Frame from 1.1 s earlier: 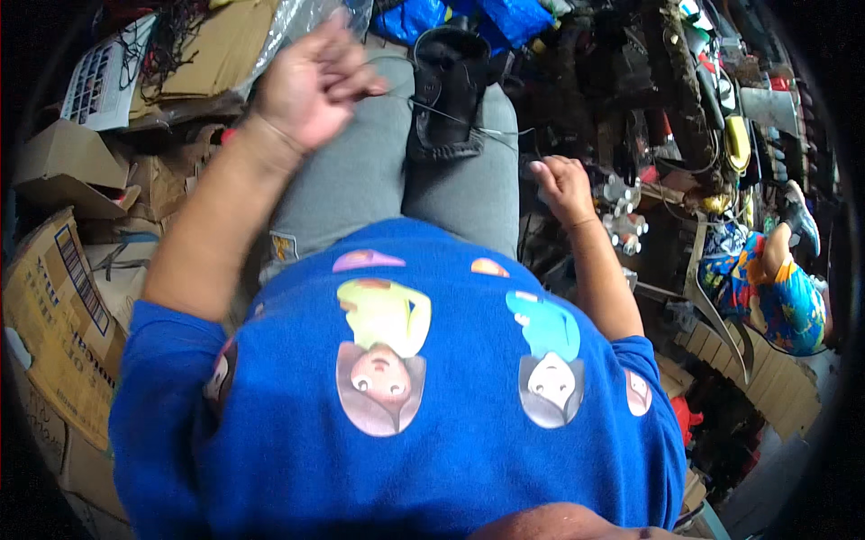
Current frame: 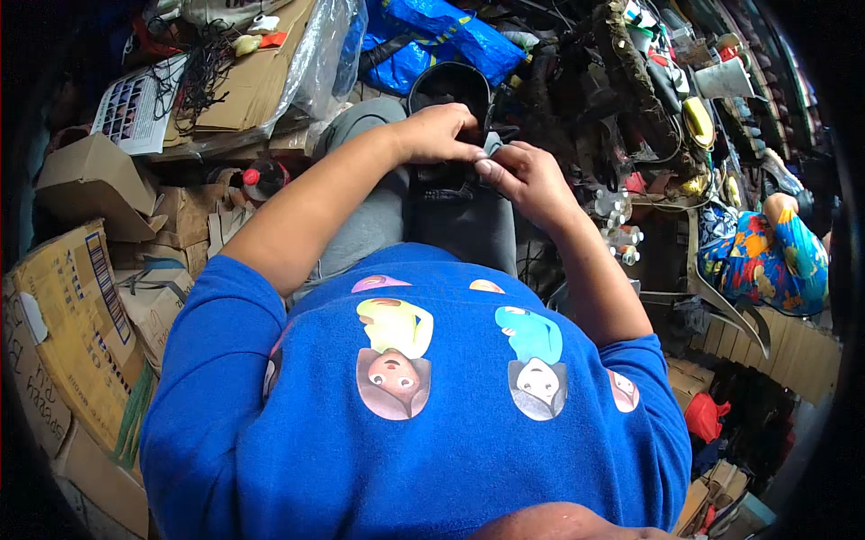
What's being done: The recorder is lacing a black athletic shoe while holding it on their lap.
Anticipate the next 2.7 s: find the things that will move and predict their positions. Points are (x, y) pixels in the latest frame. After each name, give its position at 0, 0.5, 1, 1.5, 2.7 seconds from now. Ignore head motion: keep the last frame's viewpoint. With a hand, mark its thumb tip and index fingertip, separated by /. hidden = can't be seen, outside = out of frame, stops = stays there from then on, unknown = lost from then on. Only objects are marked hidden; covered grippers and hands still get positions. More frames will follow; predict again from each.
left hand: (481, 159)/(473, 145) (472, 161)/(468, 146) (473, 158)/(471, 140) (470, 162)/(469, 148) (454, 170)/(475, 155)
right hand: (490, 162)/(500, 164) (478, 185)/(485, 177) (514, 214)/(528, 218) (507, 196)/(489, 180) (500, 187)/(481, 174)

